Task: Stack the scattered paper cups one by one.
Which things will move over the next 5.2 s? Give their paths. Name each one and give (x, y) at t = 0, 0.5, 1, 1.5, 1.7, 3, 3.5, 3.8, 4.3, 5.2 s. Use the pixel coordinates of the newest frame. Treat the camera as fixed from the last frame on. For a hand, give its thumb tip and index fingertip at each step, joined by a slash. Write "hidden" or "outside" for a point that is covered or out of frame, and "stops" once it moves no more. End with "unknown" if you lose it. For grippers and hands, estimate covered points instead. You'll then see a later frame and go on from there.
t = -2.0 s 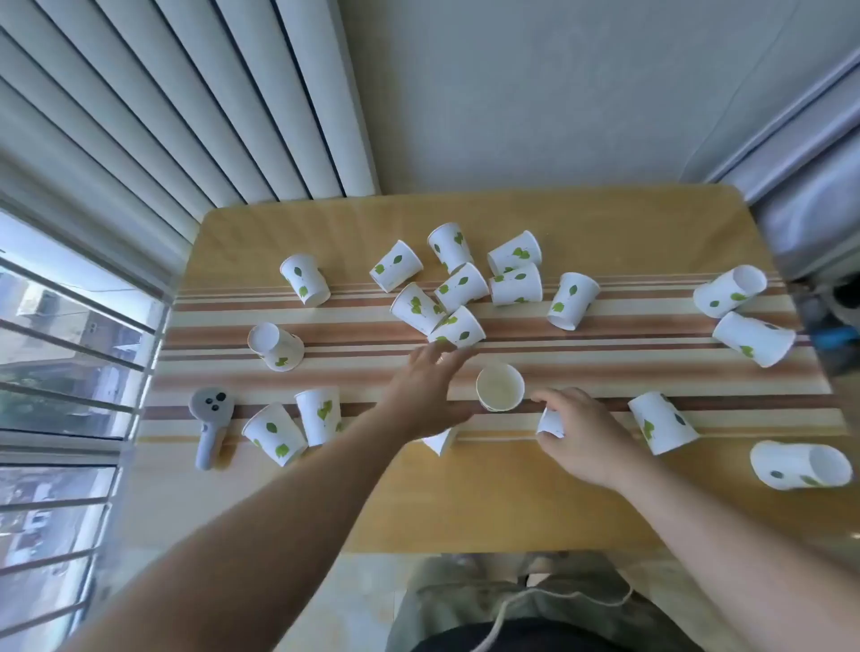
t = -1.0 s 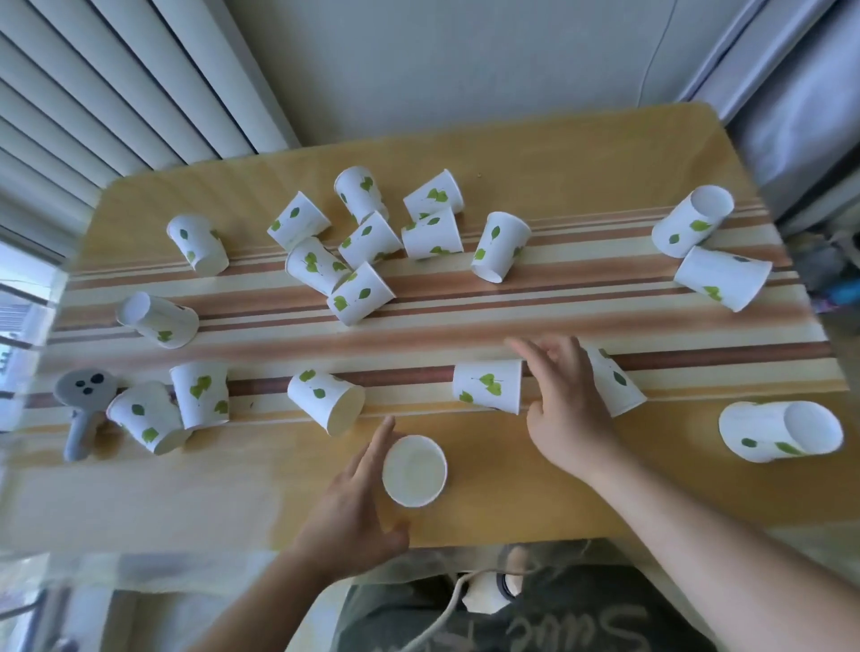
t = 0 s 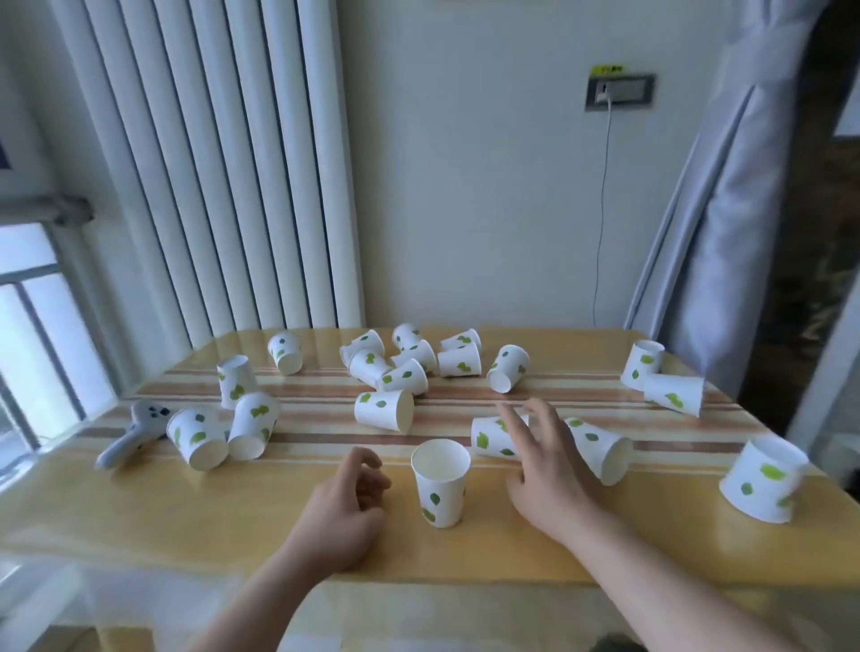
white paper cup with green leaves: (441, 483) (445, 457) (457, 435) (465, 440) (467, 441) (472, 409) (470, 420) stops
white paper cup with green leaves: (496, 436) (521, 400) (482, 383) (467, 417) (467, 420) hidden hidden hidden hidden hidden
white paper cup with green leaves: (599, 450) (599, 450) (599, 450) (599, 450) (589, 446) (470, 384) (467, 396) (468, 398) hidden hidden
white paper cup with green leaves: (384, 410) (384, 410) (384, 410) (384, 410) (384, 410) (384, 410) (384, 410) (398, 402) (475, 369) (474, 389)
left hand: (365, 525)/(382, 479) (465, 489)/(443, 434) (474, 457)/(456, 417) (480, 462)/(459, 420) (485, 465)/(449, 431) (463, 465)/(454, 427) (385, 421)/(411, 378) (393, 427)/(384, 385) (481, 396)/(468, 349) (422, 400)/(421, 355)
right hand: (525, 477)/(502, 405) (513, 425)/(533, 393) (468, 391)/(488, 345) (550, 421)/(568, 378) (581, 474)/(602, 439) (453, 424)/(469, 385) (461, 440)/(469, 397) stops

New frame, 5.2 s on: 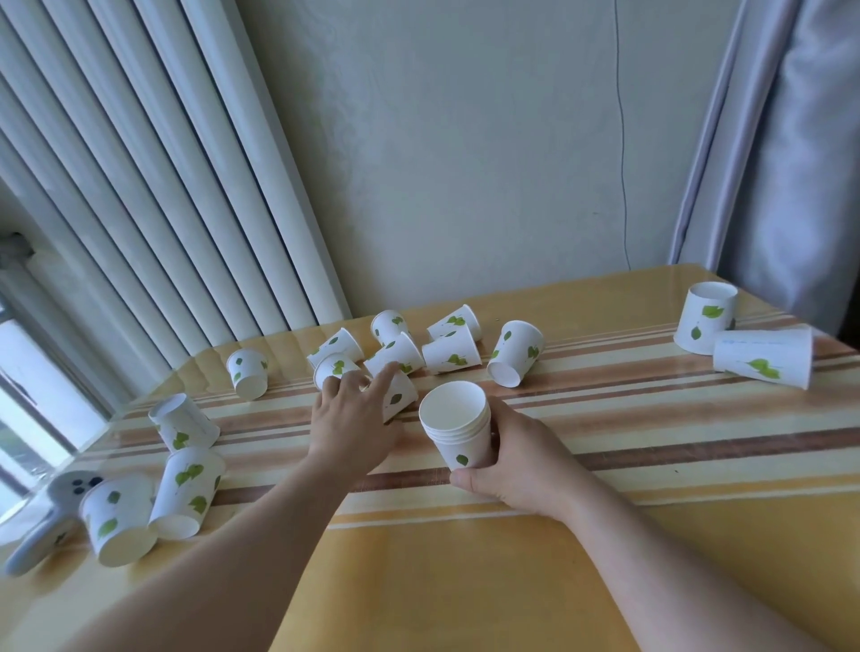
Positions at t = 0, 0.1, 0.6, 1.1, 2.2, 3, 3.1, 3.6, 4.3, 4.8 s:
white paper cup with green leaves: (464, 446) (462, 447) (462, 447) (461, 450) (327, 476) (352, 466) stops
white paper cup with green leaves: (395, 394) (395, 394) (383, 365) (426, 397) (327, 430) (345, 422) hidden hidden hidden hidden
white paper cup with green leaves: (187, 492) (187, 492) (187, 492) (187, 492) (200, 468) (277, 386) (299, 404) (334, 415) (337, 419) (340, 420)
white paper cup with green leaves: (118, 518) (118, 518) (118, 518) (118, 518) (118, 518) (118, 518) (118, 518) (118, 518) (209, 459) (262, 405)
left hand: (401, 416)/(392, 357) (393, 417)/(387, 365) (395, 390)/(353, 346) (443, 433)/(411, 356) (212, 478)/(191, 442) (272, 388)/(231, 350) (310, 409)/(268, 354) (239, 450)/(214, 408) (232, 492)/(151, 418) (249, 400)/(216, 386)
right hand: (453, 476)/(461, 413) (453, 476)/(461, 413) (452, 477)/(459, 411) (450, 479)/(454, 413) (312, 511)/(324, 451) (336, 497)/(352, 438) stops

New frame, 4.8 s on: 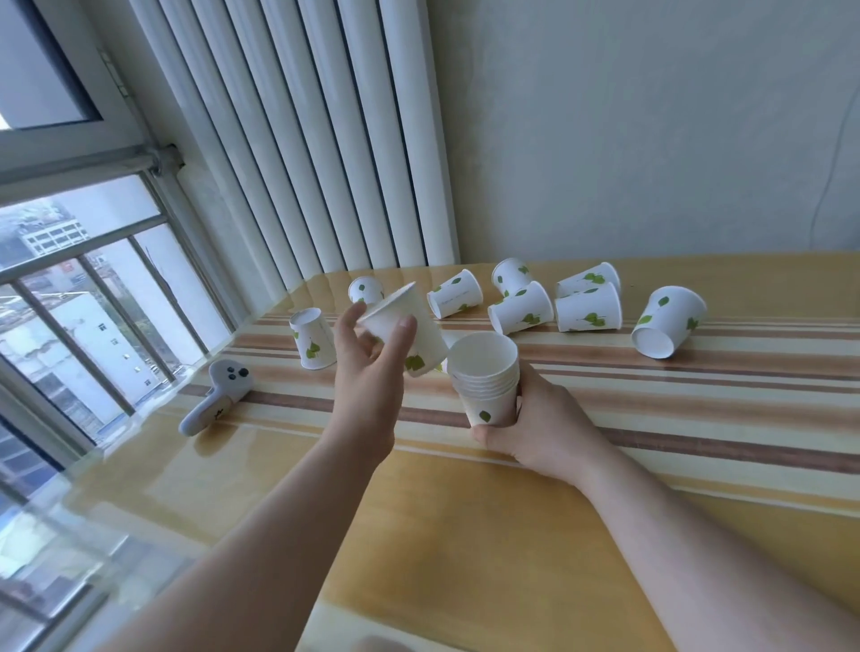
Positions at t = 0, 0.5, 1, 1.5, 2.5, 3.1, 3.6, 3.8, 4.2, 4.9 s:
white paper cup with green leaves: (489, 406) (489, 405) (490, 406) (519, 382) (520, 385) (495, 391) stops
white paper cup with green leaves: (406, 329) (453, 307) (471, 339) (512, 331) hidden hidden hidden hidden hidden hidden
white paper cup with green leaves: (436, 340) (436, 340) (436, 340) (436, 344) (492, 309) (482, 338) (491, 334) (493, 333) (495, 334) hidden
white paper cup with green leaves: (313, 339) (313, 339) (313, 339) (313, 339) (313, 339) (313, 329) (393, 323) (430, 353) (418, 273) (490, 321)
left hand: (407, 320)/(371, 302) (461, 312)/(427, 282) (474, 354)/(434, 305) (426, 332)/(418, 350) (507, 316)/(485, 266) (336, 342)/(295, 304) (400, 316)/(368, 287) (439, 376)/(428, 321) (431, 274)/(415, 263) (396, 294)/(414, 300)
right hand: (473, 429)/(487, 379) (473, 429)/(487, 375) (473, 426)/(487, 371) (501, 404)/(525, 364) (502, 404)/(523, 361) (478, 412)/(502, 374) (479, 411)/(501, 369) stops

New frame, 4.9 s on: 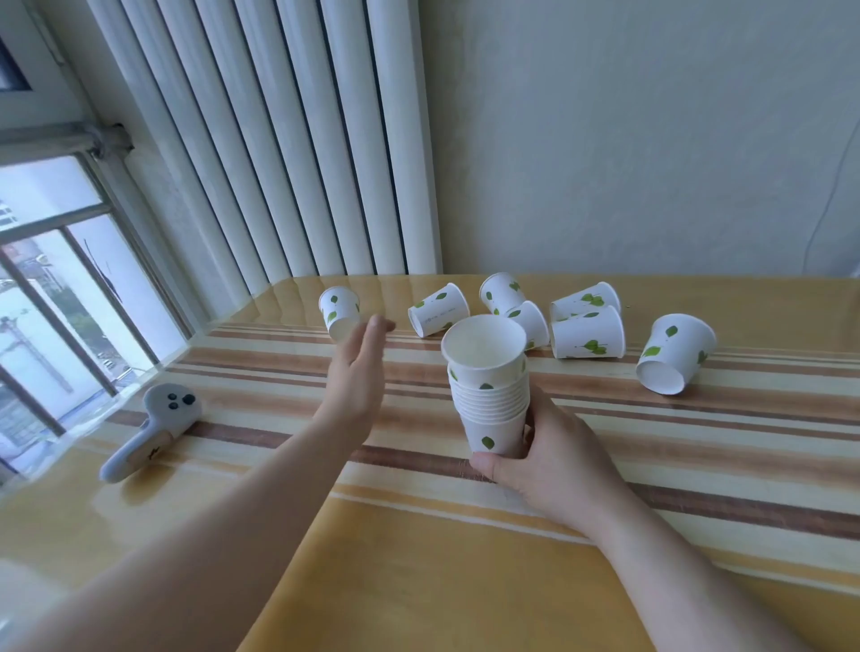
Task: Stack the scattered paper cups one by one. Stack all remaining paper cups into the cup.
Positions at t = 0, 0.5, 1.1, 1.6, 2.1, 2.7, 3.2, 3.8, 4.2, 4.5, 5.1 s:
white paper cup with green leaves: (494, 433) (493, 434) (495, 431) (494, 432) (539, 402) (527, 409) (524, 415) (517, 421) (487, 406) (497, 406) (495, 405)
white paper cup with green leaves: (340, 312) (338, 306) (393, 314) (468, 336) (530, 323) (523, 338) hidden hidden hidden hidden hidden
white paper cup with green leaves: (438, 311) (438, 311) (438, 311) (438, 311) (438, 311) (437, 307) (493, 300) (510, 340) (478, 324) (523, 342) (563, 360)
white paper cup with green leaves: (675, 354) (675, 354) (675, 354) (675, 354) (675, 354) (675, 354) (675, 354) (675, 354) (675, 354) (675, 354) (690, 342)
left hand: (374, 317)/(396, 323) (351, 303)/(305, 313) (419, 327)/(379, 298) (492, 378)/(465, 301) (425, 338)/(434, 312) (446, 325)/(419, 311) (512, 353)/(507, 318) (536, 423)/(515, 372) (504, 423)/(492, 379) (516, 435)/(509, 389) (518, 437)/(515, 369)
right hand: (475, 461)/(495, 407) (474, 460)/(497, 418) (470, 460)/(494, 407) (472, 458)/(495, 398) (515, 421)/(544, 393) (504, 429)/(535, 396) (500, 436)/(526, 389) (489, 443)/(520, 393) (580, 421)/(567, 376) (691, 337)/(756, 315) (666, 346)/(714, 318)

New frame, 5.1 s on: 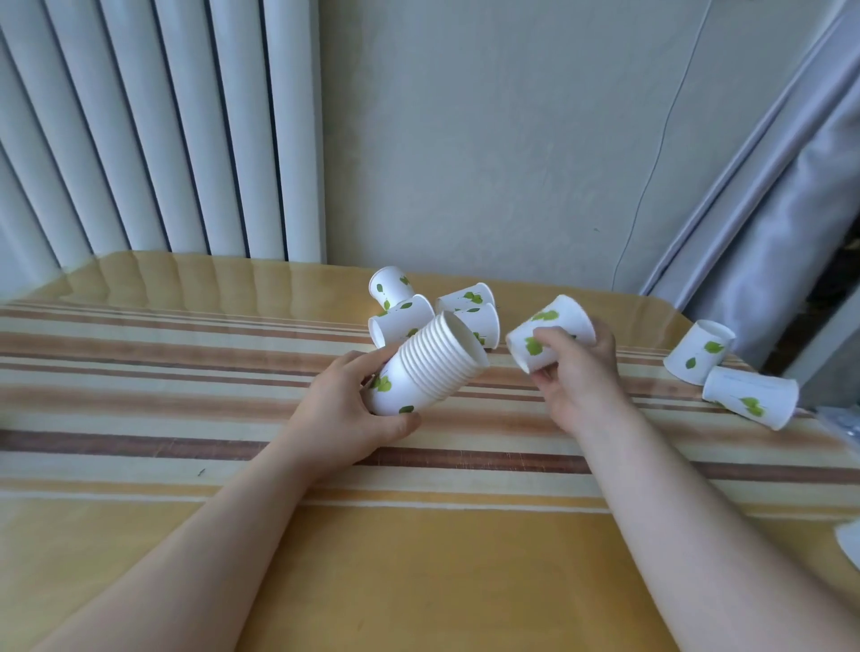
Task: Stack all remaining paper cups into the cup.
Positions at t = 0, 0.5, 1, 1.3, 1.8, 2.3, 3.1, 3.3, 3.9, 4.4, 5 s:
white paper cup with green leaves: (394, 389) (392, 389) (383, 377) (380, 374) (377, 377) (380, 377) (380, 373) (379, 373) (382, 373) (370, 375) (318, 350)
white paper cup with green leaves: (550, 333) (485, 328) (440, 315) (435, 308) (450, 327) hidden hidden hidden hidden hidden hidden
white paper cup with green leaves: (480, 325) (480, 325) (480, 325) (481, 332) (512, 302) (477, 319) (453, 310) (453, 311) (456, 319) hidden hidden
white paper cup with green leaves: (466, 297) (466, 297) (466, 297) (466, 297) (466, 297) (466, 297) (466, 297) (466, 297) (529, 333) (481, 328) (370, 280)
left hand: (415, 418)/(413, 354) (412, 417)/(413, 349) (393, 405)/(389, 360) (396, 401)/(390, 357) (389, 405)/(393, 345) (394, 405)/(396, 351) (395, 399)/(390, 348) (396, 399)/(391, 348) (398, 402)/(395, 356) (386, 407)/(386, 354) (339, 381)/(311, 332)
right hand: (535, 335)/(566, 314) (486, 360)/(486, 316) (497, 331)/(517, 312) (498, 340)/(490, 348) (529, 292)/(521, 295) (471, 323)/(493, 297) (478, 310)/(473, 316) (502, 314)/(502, 311) (544, 312)/(547, 318) (478, 323)/(502, 290) (419, 316)/(423, 329)

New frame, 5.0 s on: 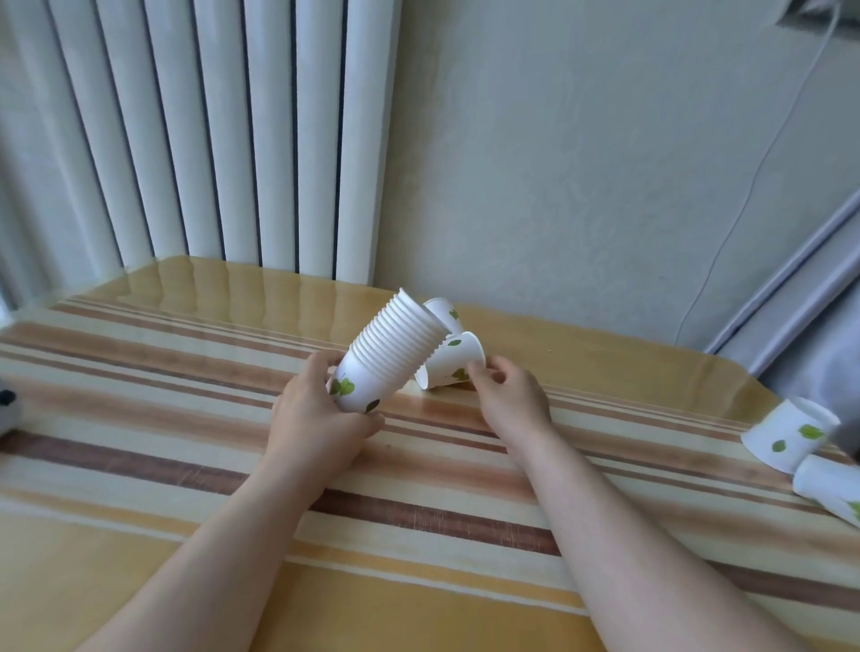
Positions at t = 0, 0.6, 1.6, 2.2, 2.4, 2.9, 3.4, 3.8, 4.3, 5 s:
white paper cup with green leaves: (360, 384) (367, 393) (371, 383) (383, 391) (418, 413) (447, 443) (468, 477) (611, 530) (810, 599) (816, 600)
white paper cup with green leaves: (422, 313) (460, 344) hidden hidden hidden hidden hidden hidden hidden hidden
white paper cup with green leaves: (451, 360) (528, 327) (439, 306) (463, 313) (519, 357) hidden hidden hidden hidden hidden
white paper cup with green leaves: (445, 315) (445, 315) hidden (507, 366) (592, 373) (607, 404) (598, 400) (622, 371) (839, 471) outside
left hand: (379, 421)/(355, 364) (387, 432)/(377, 358) (387, 411)/(363, 349) (406, 419)/(380, 351) (431, 444)/(421, 371) (448, 475)/(463, 400) (483, 523)/(499, 439) (640, 591)/(615, 507) outside/(799, 588) outside/(811, 592)
right hand: (471, 358)/(472, 370) (549, 308)/(554, 314) (442, 322)/(486, 284) (490, 384)/(526, 327) (577, 375)/(584, 366) (588, 419)/(579, 394) (649, 502)/(670, 418) outside/(810, 626) outside outside

